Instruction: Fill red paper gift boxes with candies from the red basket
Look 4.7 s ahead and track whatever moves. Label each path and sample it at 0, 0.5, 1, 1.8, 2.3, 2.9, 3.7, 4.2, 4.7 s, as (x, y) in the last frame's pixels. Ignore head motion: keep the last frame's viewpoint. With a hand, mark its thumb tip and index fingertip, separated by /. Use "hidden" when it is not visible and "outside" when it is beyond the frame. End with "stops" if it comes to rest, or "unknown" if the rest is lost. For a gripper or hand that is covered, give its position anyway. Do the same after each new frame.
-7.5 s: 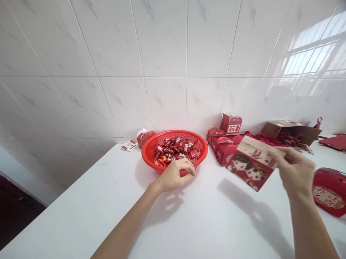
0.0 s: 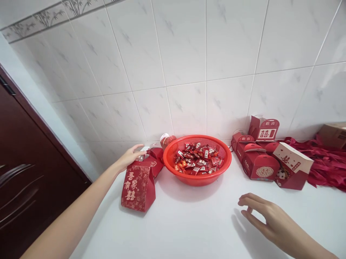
red gift box with cord handles: (154, 164) (154, 164) (187, 225) (200, 216) (200, 219) (200, 221) (201, 211) (202, 218) (202, 218)
left hand: (150, 154)/(147, 147) (142, 144)/(140, 138) (186, 191)/(194, 190) (187, 189)/(196, 197) (191, 201)/(196, 191) (179, 203)/(193, 207) (187, 205)/(193, 191) (190, 168)/(193, 172) (202, 176)/(202, 169)
right hand: (243, 207)/(238, 210) (241, 208)/(237, 211) (236, 214)/(225, 189) (214, 249)/(203, 214) (213, 220)/(210, 196) (213, 229)/(206, 205) (219, 218)/(211, 199) (229, 217)/(221, 198) (233, 213)/(227, 201)

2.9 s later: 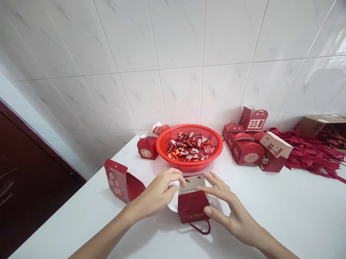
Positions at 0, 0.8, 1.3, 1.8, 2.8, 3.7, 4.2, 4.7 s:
red gift box with cord handles: (193, 201) (194, 193) (195, 198) stops
red snack packet with white label: hidden hidden hidden hidden (183, 145) (230, 178) (235, 179) (236, 178)
left hand: (172, 188)/(186, 190) (180, 189)/(186, 176) (183, 155)/(186, 159) (194, 162)/(194, 157) (190, 138)/(187, 134) (242, 166)/(244, 164) (219, 147)/(224, 146) (195, 154)/(201, 141)
right hand: (204, 208)/(198, 188) (209, 198)/(203, 183) (219, 196)/(213, 181) (223, 193)/(218, 183) (223, 187)/(218, 185) (240, 175)/(225, 171) (237, 172)/(231, 175) (237, 170)/(229, 171)

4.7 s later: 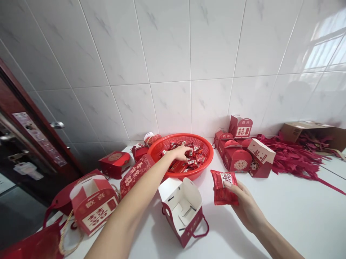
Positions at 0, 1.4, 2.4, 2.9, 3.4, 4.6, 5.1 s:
red gift box with cord handles: (183, 212) (183, 212) (183, 212) (183, 212) (183, 212) (177, 221) (187, 229)
red snack packet with white label: (224, 188) (225, 188) (225, 189) (225, 189) (222, 190) (222, 183) (212, 180)
red snack packet with QR code: hidden hidden (179, 164) (187, 155) (183, 174) (200, 214) (200, 214)
left hand: (187, 163)/(193, 150) (180, 175)/(180, 167) (185, 155)/(185, 160) (184, 155)/(182, 145) (179, 167)/(176, 155) (167, 204)/(172, 195) (173, 216)/(184, 200)
right hand: (225, 179)/(218, 181) (224, 181)/(220, 183) (224, 182)/(219, 183) (221, 183)/(218, 184) (219, 186)/(215, 181) (217, 180)/(218, 176) (205, 175)/(205, 169)

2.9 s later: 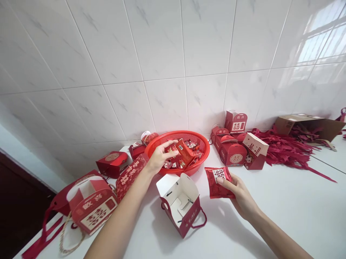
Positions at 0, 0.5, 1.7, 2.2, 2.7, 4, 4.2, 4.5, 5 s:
red gift box with cord handles: (180, 205) (180, 205) (175, 214) (184, 221) (194, 216) (195, 212) stops
red snack packet with white label: (220, 182) (218, 183) (218, 176) (208, 174) (203, 155) (217, 168) (217, 170) stops
red snack packet with QR code: (184, 152) (179, 170) (197, 206) stops
left hand: (180, 152)/(178, 142) (174, 163)/(172, 152) (165, 199)/(170, 191) (171, 210)/(182, 194) (177, 202)/(188, 182) (183, 161)/(189, 154) (185, 166)/(191, 161) (187, 165)/(192, 159) (184, 150)/(189, 152)
right hand: (216, 176)/(213, 177) (214, 179)/(210, 175) (212, 173)/(213, 170) (200, 170)/(200, 164) (195, 149)/(200, 146) (215, 160)/(220, 161) (214, 161)/(219, 163) stops

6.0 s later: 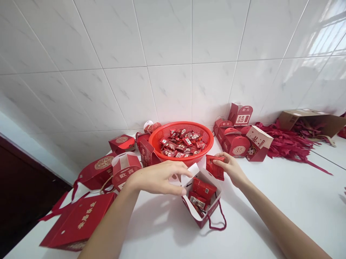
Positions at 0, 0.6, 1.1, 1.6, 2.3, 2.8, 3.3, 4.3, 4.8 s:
red gift box with cord handles: (202, 198) (202, 197) (203, 198) (203, 199) (199, 196) (207, 195) (213, 191) (244, 159) (250, 159)
left hand: (188, 192)/(197, 182) (188, 201)/(202, 181) (196, 200)/(202, 189) (200, 199)/(201, 189) (199, 196)/(194, 178) (209, 189)/(221, 171) (234, 218)/(234, 162) (193, 179)/(195, 178) (175, 163)/(177, 159)
right hand: (212, 159)/(215, 159) (223, 198)/(208, 173) (208, 187)/(205, 166) (210, 195)/(203, 187) (217, 181)/(220, 172) (212, 177)/(216, 178) (216, 166)/(215, 171) (244, 141)/(247, 141) (216, 164)/(212, 159)

